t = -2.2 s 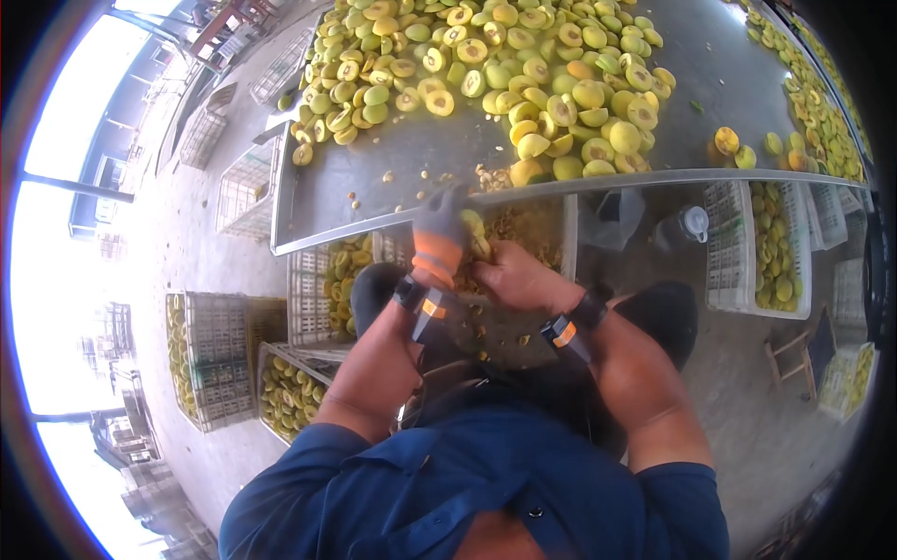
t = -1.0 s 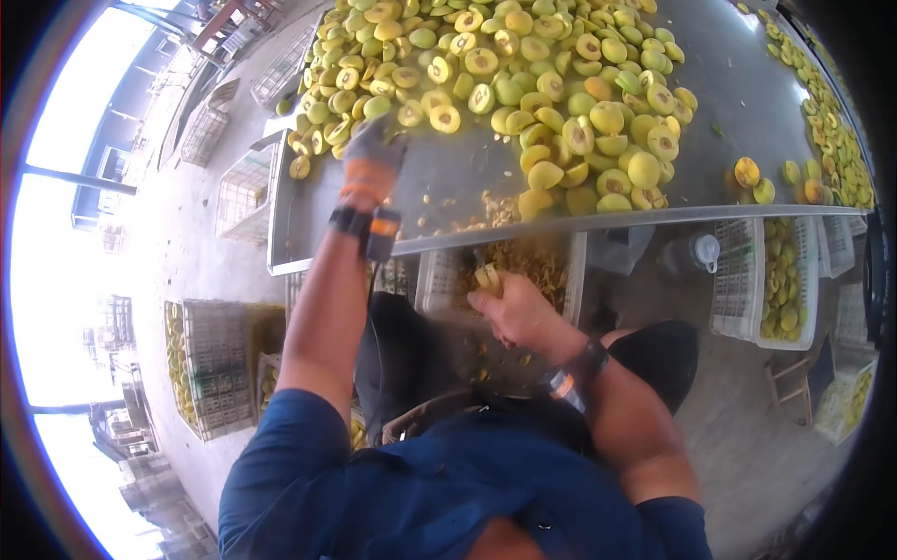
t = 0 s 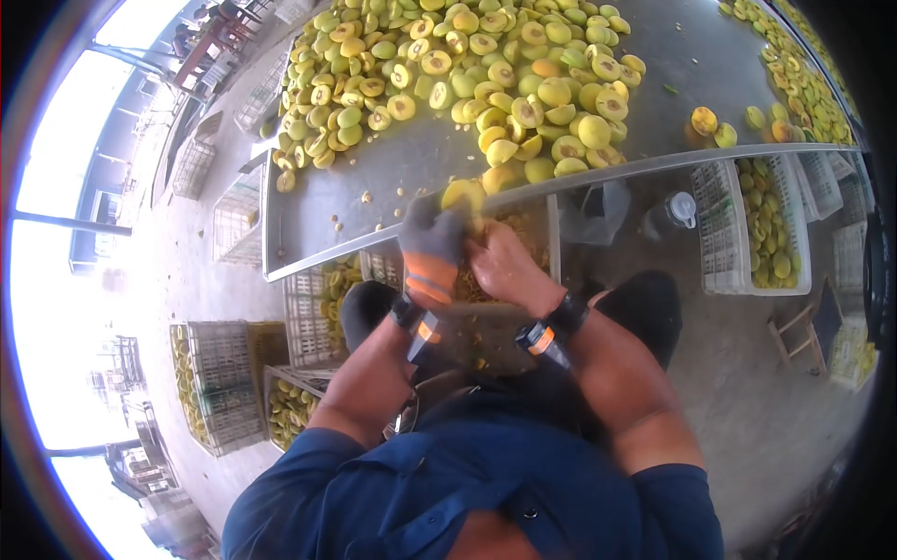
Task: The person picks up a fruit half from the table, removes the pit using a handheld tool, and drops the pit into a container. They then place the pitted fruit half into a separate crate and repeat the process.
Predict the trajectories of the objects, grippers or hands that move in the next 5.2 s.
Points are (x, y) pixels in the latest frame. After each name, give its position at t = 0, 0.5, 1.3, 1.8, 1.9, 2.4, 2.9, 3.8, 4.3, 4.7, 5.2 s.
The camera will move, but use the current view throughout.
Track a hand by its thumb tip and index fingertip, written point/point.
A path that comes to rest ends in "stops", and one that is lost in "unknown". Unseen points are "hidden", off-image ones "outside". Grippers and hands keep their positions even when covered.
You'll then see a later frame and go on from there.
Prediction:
pitting tool with yellowish handle: (475, 225) (461, 244) (453, 266) (455, 257) (456, 252) (461, 229) (475, 218) (476, 229) (469, 233) (469, 229) (458, 240)
yellow-green fruit half: (462, 197) (453, 213) (421, 234) hidden hidden hidden hidden hidden hidden hidden hidden
yellow-green fruit half: (442, 95) (442, 95) (442, 95) (442, 95) (442, 95) (429, 137) (451, 196) (426, 212) (442, 209) (445, 205) (441, 219)
left hand: (459, 203)/(455, 195) (449, 207)/(443, 183) (413, 221)/(417, 204) (359, 169)/(351, 162) (407, 116)/(400, 100) (433, 128)/(426, 130) (449, 208)/(442, 186) (422, 220)/(426, 196) (449, 221)/(432, 204) (452, 217)/(432, 204) (430, 215)/(429, 197)
right hand: (463, 243)/(458, 239) (450, 265)/(450, 276) (461, 282)/(471, 272) (458, 271)/(471, 263) (456, 268)/(470, 258) (460, 243)/(474, 240) (471, 236)/(479, 223) (460, 247)/(461, 237) (454, 254)/(449, 244) (456, 251)/(446, 244) (450, 260)/(443, 244)

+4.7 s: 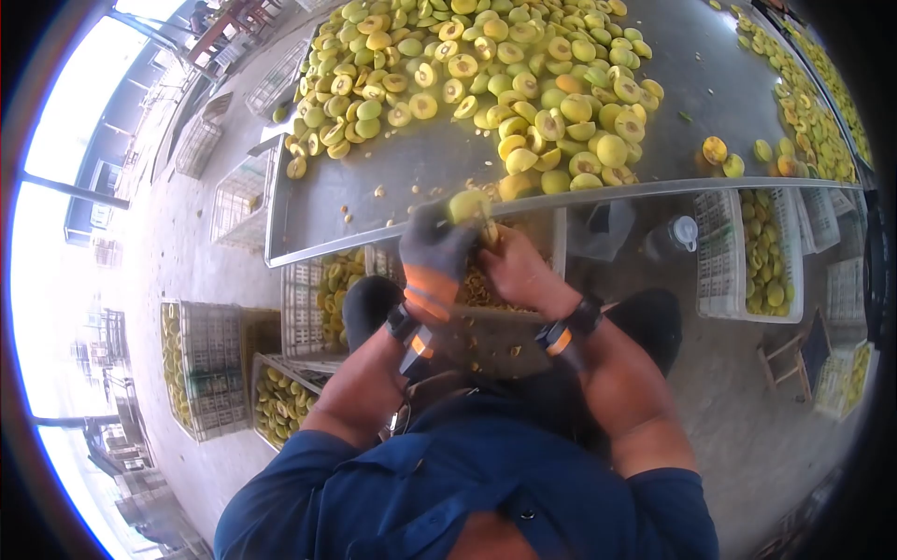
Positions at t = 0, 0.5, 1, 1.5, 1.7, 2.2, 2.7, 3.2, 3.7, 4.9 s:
pitting tool with yellowish handle: (489, 232) (476, 243) (474, 248) (478, 248) (474, 253) (458, 275) (470, 279) (536, 218) (493, 242) (475, 250)
yellow-green fruit half: (468, 207) (463, 220) (458, 224) (476, 220) (466, 226) (466, 249) (326, 264) hidden hidden hidden
yellow-green fruit half: (516, 186) (516, 186) (516, 186) (516, 186) (516, 186) (516, 186) (516, 186) (481, 197) (442, 209) (470, 223)
left hand: (473, 219)/(454, 205) (452, 215)/(453, 198) (463, 222)/(468, 202) (469, 200)/(472, 196) (458, 202)/(464, 198) (473, 227)/(477, 220) (308, 237)/(312, 233) (528, 186)/(504, 171) (450, 229)/(441, 197) (459, 216)/(456, 194)
right hand: (475, 253)/(465, 245) (467, 262)/(461, 245) (462, 265)/(461, 260) (466, 270)/(458, 265) (469, 278)/(467, 282) (449, 299)/(448, 303) (463, 301)/(470, 297) (515, 228)/(518, 230) (482, 257)/(482, 252) (467, 276)/(467, 287)

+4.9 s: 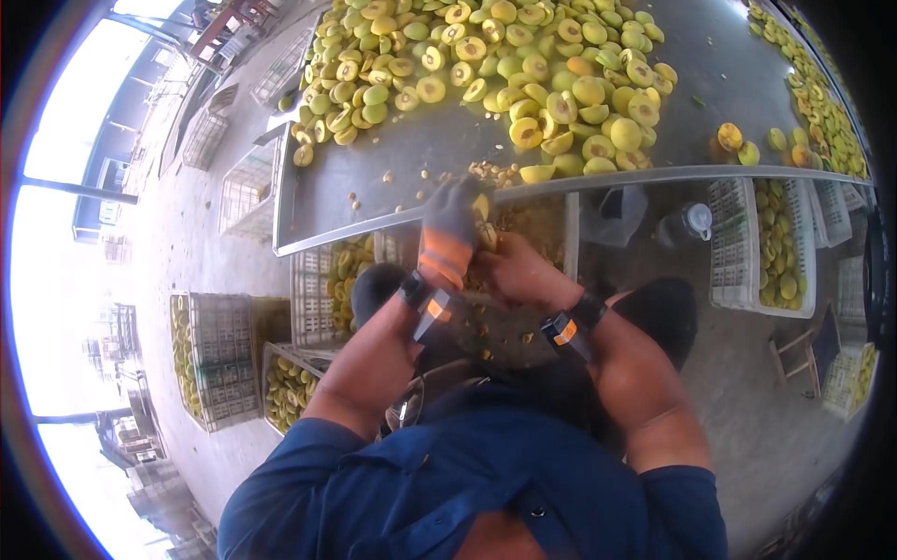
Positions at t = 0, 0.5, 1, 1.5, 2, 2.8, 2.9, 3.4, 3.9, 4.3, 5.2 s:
pitting tool with yellowish handle: (486, 235) (479, 263) (476, 265) (503, 247) (568, 196) (558, 188) (559, 186) (533, 201) (504, 233) (494, 245) (502, 243)
yellow-green fruit half: (481, 207) (489, 229) (437, 233) hidden hidden hidden hidden hidden hidden hidden hidden
yellow-green fruit half: (537, 174) (537, 174) (537, 174) (537, 174) (536, 170) (525, 163) (525, 168) (511, 178) (492, 204) (490, 212) hidden
left hand: (469, 200)/(466, 178) (481, 225)/(487, 206) (444, 219)/(435, 202) (329, 217)/(321, 209) (533, 164)/(526, 150) (525, 167)/(522, 145) (524, 177)/(522, 147) (516, 193)/(515, 163) (488, 193)/(483, 173) (492, 198)/(491, 180) (316, 220)/(313, 218)
right hand: (478, 262)/(478, 274) (469, 290)/(480, 294) (470, 291)/(480, 294) (497, 265)/(504, 264) (550, 206)/(551, 209) (546, 198)/(551, 196) (546, 198)/(553, 192) (529, 227)/(531, 217) (496, 259)/(493, 267) (484, 271)/(499, 278) (490, 265)/(496, 273)

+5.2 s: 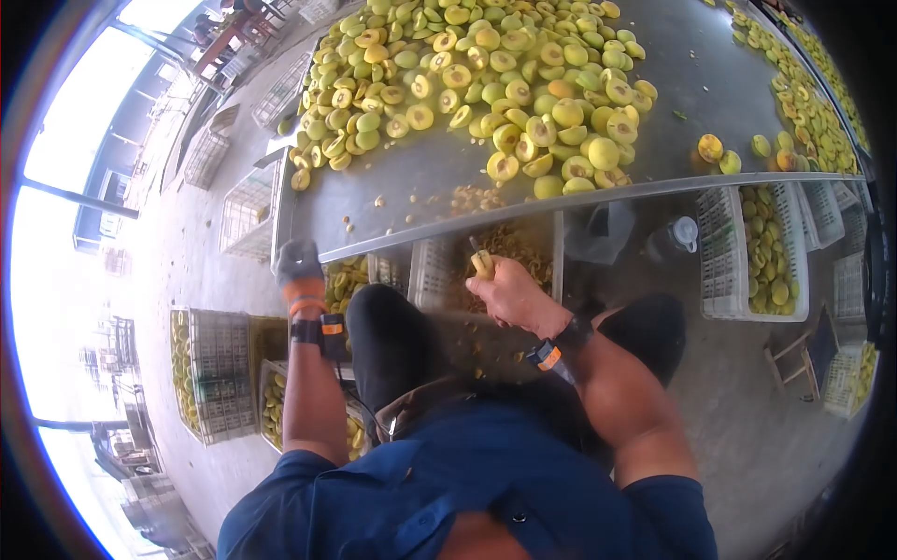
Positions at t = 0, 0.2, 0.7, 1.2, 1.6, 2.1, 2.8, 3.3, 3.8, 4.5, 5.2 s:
pitting tool with yellowish handle: (482, 262) (494, 245) (515, 218) (497, 234) (481, 244) (465, 270) (498, 242) (544, 200) (515, 213) (510, 213) (484, 250)
yellow-green fruit half: (502, 167) (502, 167) (500, 176) (483, 212) (472, 220) (471, 242) hidden hidden hidden hidden hidden
yellow-green fruit half: (541, 130) (541, 130) (541, 130) (541, 130) (541, 130) (541, 130) (541, 130) (536, 149) (497, 189) (491, 190) (472, 222)
left hand: (312, 241)/(309, 239) (427, 180)/(421, 167) (501, 180)/(496, 164) (487, 218)/(483, 201) (468, 214)/(467, 193) (466, 229)/(469, 213) (450, 165)/(441, 147) (528, 158)/(531, 136) (500, 197)/(506, 172) (499, 200)/(497, 177) (465, 219)/(466, 197)
right hand: (471, 283)/(477, 290) (481, 262)/(482, 259) (505, 229)/(514, 223) (483, 257)/(485, 257) (470, 262)/(469, 270) (455, 295)/(469, 302) (481, 258)/(480, 260) (530, 205)/(534, 203) (505, 238)/(514, 227) (505, 237)/(513, 225) (472, 267)/(470, 269)

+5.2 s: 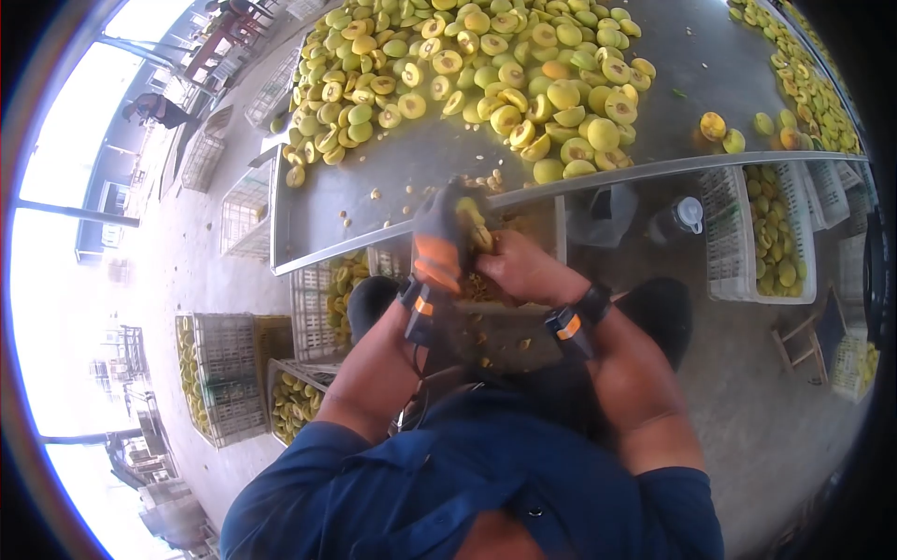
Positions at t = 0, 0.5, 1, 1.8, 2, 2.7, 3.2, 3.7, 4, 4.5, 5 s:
pitting tool with yellowish handle: (482, 239) (462, 274) (475, 263) (513, 206) (503, 213) (499, 221) (492, 231) (493, 234) (495, 235) (494, 242) (480, 257)
yellow-green fruit half: (468, 211) (430, 232) hidden hidden hidden hidden hidden hidden hidden hidden hidden
yellow-green fruit half: (506, 119) (506, 119) (506, 119) (472, 156) (483, 186) (482, 193) (482, 206) (487, 206) (487, 207) (495, 218) (483, 231)
left hand: (462, 209)/(461, 186) (435, 224)/(435, 203) (364, 199)/(359, 192) (467, 166)/(470, 147) (486, 196)/(484, 178) (490, 202)/(489, 175) (472, 194)/(477, 179) (476, 191)/(481, 184) (481, 203)/(483, 184) (484, 204)/(487, 191) (491, 228)/(491, 209)
right hand: (470, 259)/(469, 260) (456, 299)/(473, 312) (472, 284)/(475, 277) (498, 221)/(495, 218) (491, 228)/(488, 224) (484, 244)/(482, 246) (475, 249)/(473, 244) (479, 253)/(473, 252) (484, 259)/(481, 265) (478, 257)/(476, 253) (466, 279)/(482, 289)

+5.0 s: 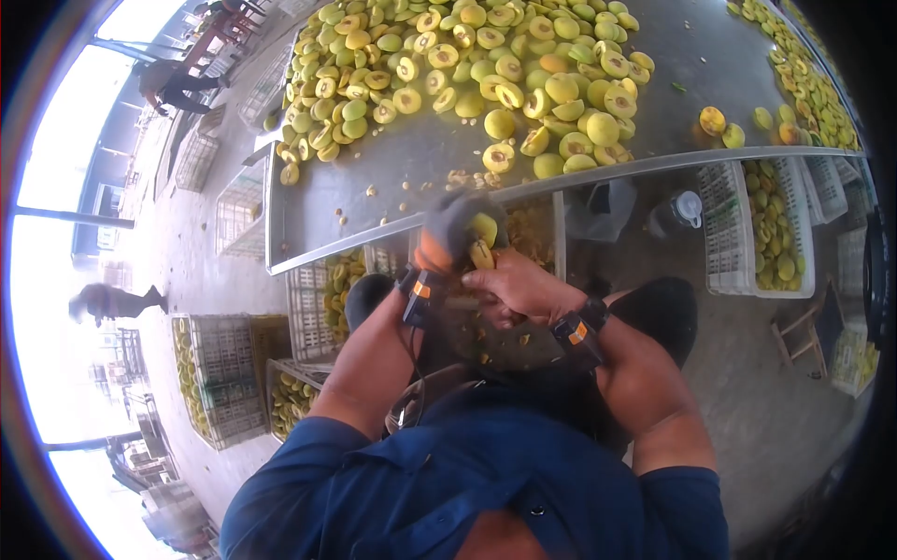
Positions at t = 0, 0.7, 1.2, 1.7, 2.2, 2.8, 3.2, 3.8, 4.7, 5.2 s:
pitting tool with yellowish handle: (481, 255) (459, 274) (477, 248) (512, 208) (496, 217) (477, 247) (467, 268) (474, 244) (483, 223) (485, 223)
yellow-green fruit half: (482, 228) (388, 242) hidden hidden hidden hidden hidden hidden hidden hidden
yellow-green fruit half: (499, 157) (499, 157) (499, 157) (496, 161) (479, 190) (472, 217) (429, 219) hidden hidden hidden
yellow-green fruit half: (471, 105) (471, 105) (471, 105) (471, 105) (471, 105) (471, 105) (471, 105) (471, 105) (459, 166) (437, 188)
left hand: (491, 225)/(490, 205) (394, 223)/(392, 211) (347, 202)/(342, 194) (503, 166)/(499, 149) (483, 199)/(472, 178) (470, 213)/(468, 192) (437, 218)/(432, 192) (398, 145)/(386, 128) (463, 177)/(465, 146) (448, 207)/(447, 171)
right hand: (466, 278)/(483, 288) (451, 295)/(464, 303) (469, 269)/(475, 263) (501, 222)/(508, 210) (486, 238)/(485, 233) (463, 269)/(470, 280) (460, 294)/(475, 303) (462, 263)/(465, 268) (470, 241)/(472, 236) (472, 244)/(467, 240)

